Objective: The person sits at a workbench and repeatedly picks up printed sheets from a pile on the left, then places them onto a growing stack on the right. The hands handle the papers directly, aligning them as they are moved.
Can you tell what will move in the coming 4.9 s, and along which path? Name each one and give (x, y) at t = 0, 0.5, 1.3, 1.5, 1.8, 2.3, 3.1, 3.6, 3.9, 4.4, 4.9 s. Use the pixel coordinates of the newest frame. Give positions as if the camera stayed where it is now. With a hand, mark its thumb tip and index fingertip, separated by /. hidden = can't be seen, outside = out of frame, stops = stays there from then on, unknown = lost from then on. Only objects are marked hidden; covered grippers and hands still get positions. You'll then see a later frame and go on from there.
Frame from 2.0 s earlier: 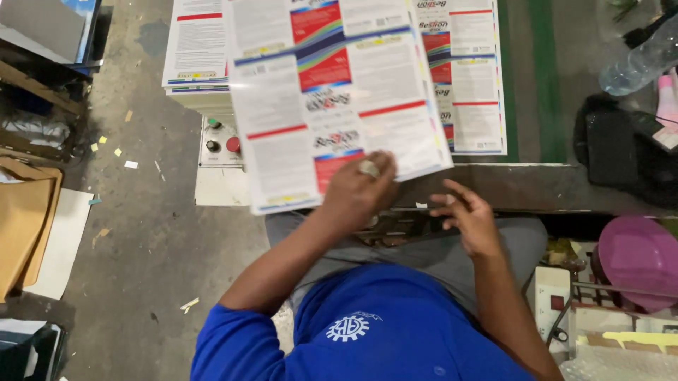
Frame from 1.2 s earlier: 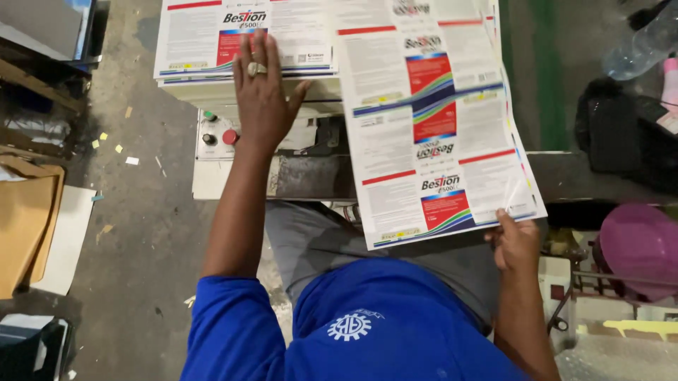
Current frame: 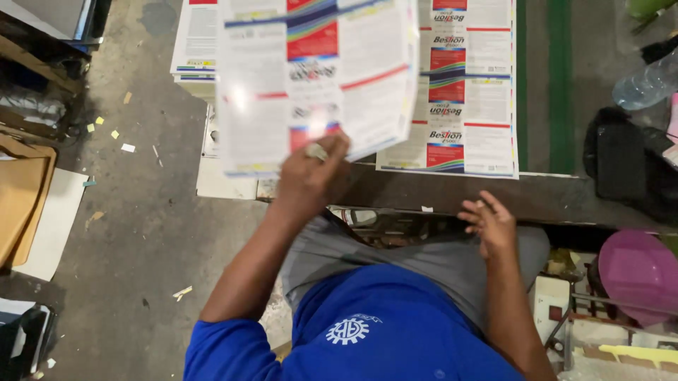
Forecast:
printed label sheet: (312, 37) (394, 72) (462, 134) (456, 140) (446, 119) (452, 9) (452, 9) (452, 9) (452, 9) hidden hidden
printed label sheet: (195, 34) (195, 34) (275, 30) (272, 39) (266, 48) (271, 48) (448, 99) (466, 134) (445, 122) (439, 68) (439, 68)
printed label sheet: hidden hidden hidden hidden hidden (174, 39) (174, 39) (275, 27) (267, 34) (265, 31) (371, 50)
left hand: (344, 160)/(346, 137) (441, 224)/(438, 191) (310, 94)/(298, 66) (305, 93)/(300, 79) (306, 95)/(301, 81) (321, 122)/(320, 103) (358, 114)/(353, 84) (316, 91)/(309, 65) (313, 90)/(311, 73) (312, 108)/(313, 90) (434, 211)/(442, 182)
right hand: (480, 203)/(484, 192) (465, 202)/(457, 195) (505, 231)/(498, 229) (504, 238)/(498, 234) (489, 206)/(485, 200) (477, 192)/(478, 180) (495, 211)/(497, 200) (512, 228)/(513, 221) (496, 209)/(496, 203) (483, 173)/(483, 164) (456, 193)/(448, 176)

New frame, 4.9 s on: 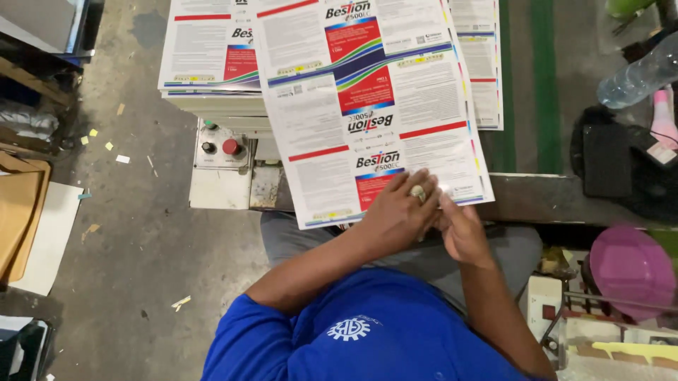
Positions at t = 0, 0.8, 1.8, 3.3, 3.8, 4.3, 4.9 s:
printed label sheet: (360, 66) (452, 134) (430, 74) (430, 74) hidden hidden hidden
printed label sheet: (210, 38) (260, 32) (262, 27) (448, 134) (435, 87) (462, 52) (462, 52)
printed label sheet: hidden hidden hidden (268, 56) (281, 48) (340, 63) (429, 114)
left hand: (427, 216)/(434, 187) (318, 128)/(297, 90) (304, 127)/(303, 112) (294, 120)/(294, 102) (306, 133)/(307, 109) (414, 199)/(412, 171) (329, 138)/(297, 95)
right hand: (449, 198)/(440, 182) (505, 232)/(507, 224) (477, 166)/(477, 160) (507, 227)/(510, 219) (489, 167)/(487, 163) (445, 198)/(436, 190) (497, 219)/(499, 210)

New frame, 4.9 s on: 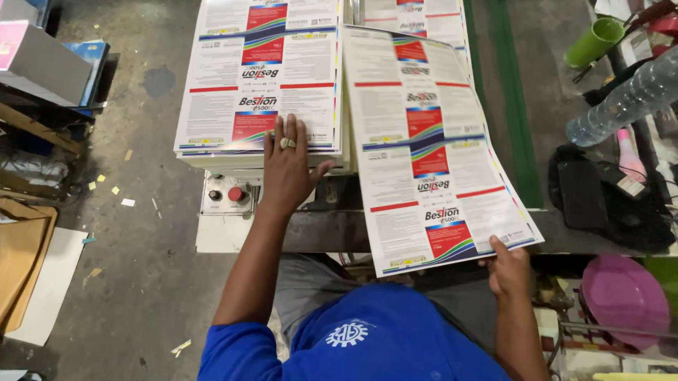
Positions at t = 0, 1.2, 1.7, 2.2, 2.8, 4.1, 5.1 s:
printed label sheet: (427, 143) (421, 52) (421, 52) (421, 52) (421, 52) hidden hidden
printed label sheet: (265, 40) (298, 72) (362, 106) (433, 147) (424, 156) (439, 59) (439, 59)
printed label sheet: hidden (221, 87) (221, 87) (221, 87) (279, 89) (363, 148) (394, 163)
left hand: (331, 162)/(301, 122) (344, 184)/(344, 163) (413, 220)/(408, 190) (328, 155)/(302, 121) (320, 151)/(317, 145) (181, 273)/(181, 266) (213, 311)/(222, 314)
right hand: (492, 238)/(495, 229) (464, 214)/(467, 204) (454, 211)/(450, 198) (496, 239)/(497, 231) (479, 232)/(481, 225) (468, 246)/(470, 231) (479, 254)/(481, 243)

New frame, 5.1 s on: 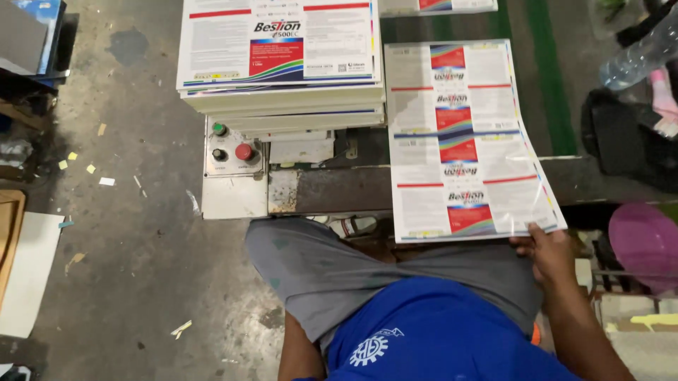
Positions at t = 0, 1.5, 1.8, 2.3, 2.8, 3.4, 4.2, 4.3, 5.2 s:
printed label sheet: (456, 135) outside outside outside hidden hidden hidden hidden hidden
printed label sheet: (278, 30) (278, 30) (278, 30) (340, 5) outside (489, 26) outside outside hidden
right hand: (532, 225)/(530, 216) (508, 190)/(508, 179) (508, 192)/(505, 180) (477, 192)/(469, 179) (456, 128)/(440, 114) (495, 108)/(488, 107) (453, 84)/(455, 79) (457, 108)/(454, 101) (506, 125)/(503, 120)

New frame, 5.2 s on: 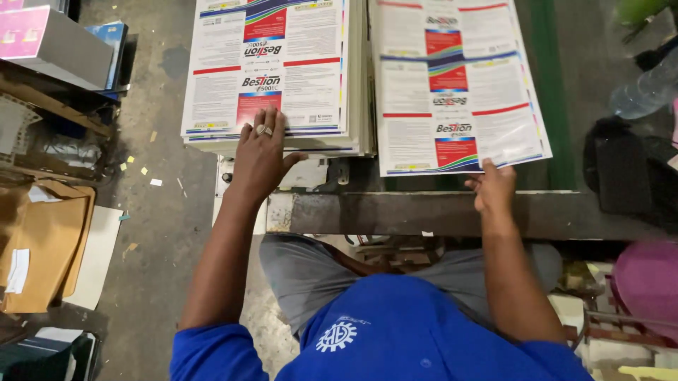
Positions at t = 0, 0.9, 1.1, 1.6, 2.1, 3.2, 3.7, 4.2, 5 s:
printed label sheet: (446, 60) outside outside outside hidden hidden hidden hidden hidden
printed label sheet: (265, 32) (257, 24) (262, 29) (366, 74) (456, 102) outside hidden hidden hidden
printed label sheet: hidden hidden hidden (230, 46) (271, 45) (303, 27) (435, 66) (455, 101) (444, 14)
printed label sheet: hidden hidden hidden hidden hidden (210, 61) (210, 61) (277, 57) (282, 29)
left hand: (303, 153)/(279, 114) (278, 150)/(276, 139) (273, 125)/(271, 122) (380, 189)/(376, 164) (303, 147)/(288, 127) (344, 146)/(348, 128) (356, 154)/(355, 128) (308, 138)/(297, 120) (306, 136)/(307, 125)
right hand: (485, 159)/(484, 153) (449, 107)/(451, 105) (434, 165)/(433, 154) (453, 179)/(448, 167) (505, 186)/(503, 179) (432, 167)/(426, 152) (494, 182)/(494, 174) (496, 178)/(496, 173) (456, 150)/(454, 144)

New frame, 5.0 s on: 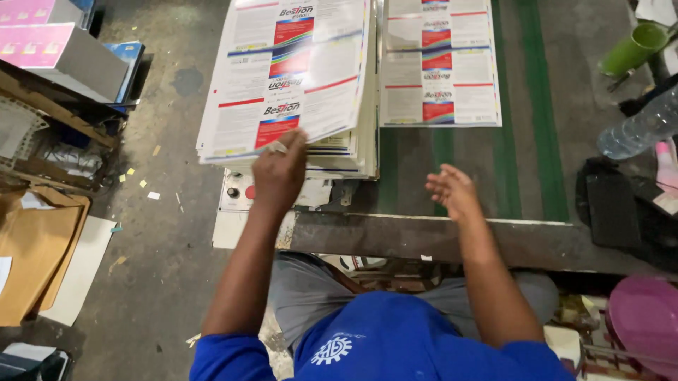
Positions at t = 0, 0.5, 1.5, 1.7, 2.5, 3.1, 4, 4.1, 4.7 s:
printed label sheet: (291, 51) (382, 85) (440, 98) (440, 83) (490, 65) hidden hidden hidden hidden
printed label sheet: hidden (261, 56) (292, 62) (293, 55) (411, 98) (451, 144) (469, 80) (469, 80) hidden
printed label sheet: hidden hidden hidden hidden (272, 85) (291, 91) (342, 86) (359, 95) (453, 150)
left hand: (305, 149)/(306, 138) (419, 219)/(421, 191) (308, 147)/(306, 147) (303, 144)/(303, 146) (372, 174)/(374, 150) (317, 150)/(312, 134) (392, 202)/(398, 179) (418, 220)/(419, 194) (328, 164)/(306, 128)
right hand: (445, 173)/(443, 166) (450, 196)/(448, 184) (476, 160)/(473, 157) (478, 142)/(472, 144) (479, 202)/(480, 191) (492, 223)/(493, 218) (437, 210)/(432, 198) (440, 210)/(432, 201) (508, 246)/(508, 240)

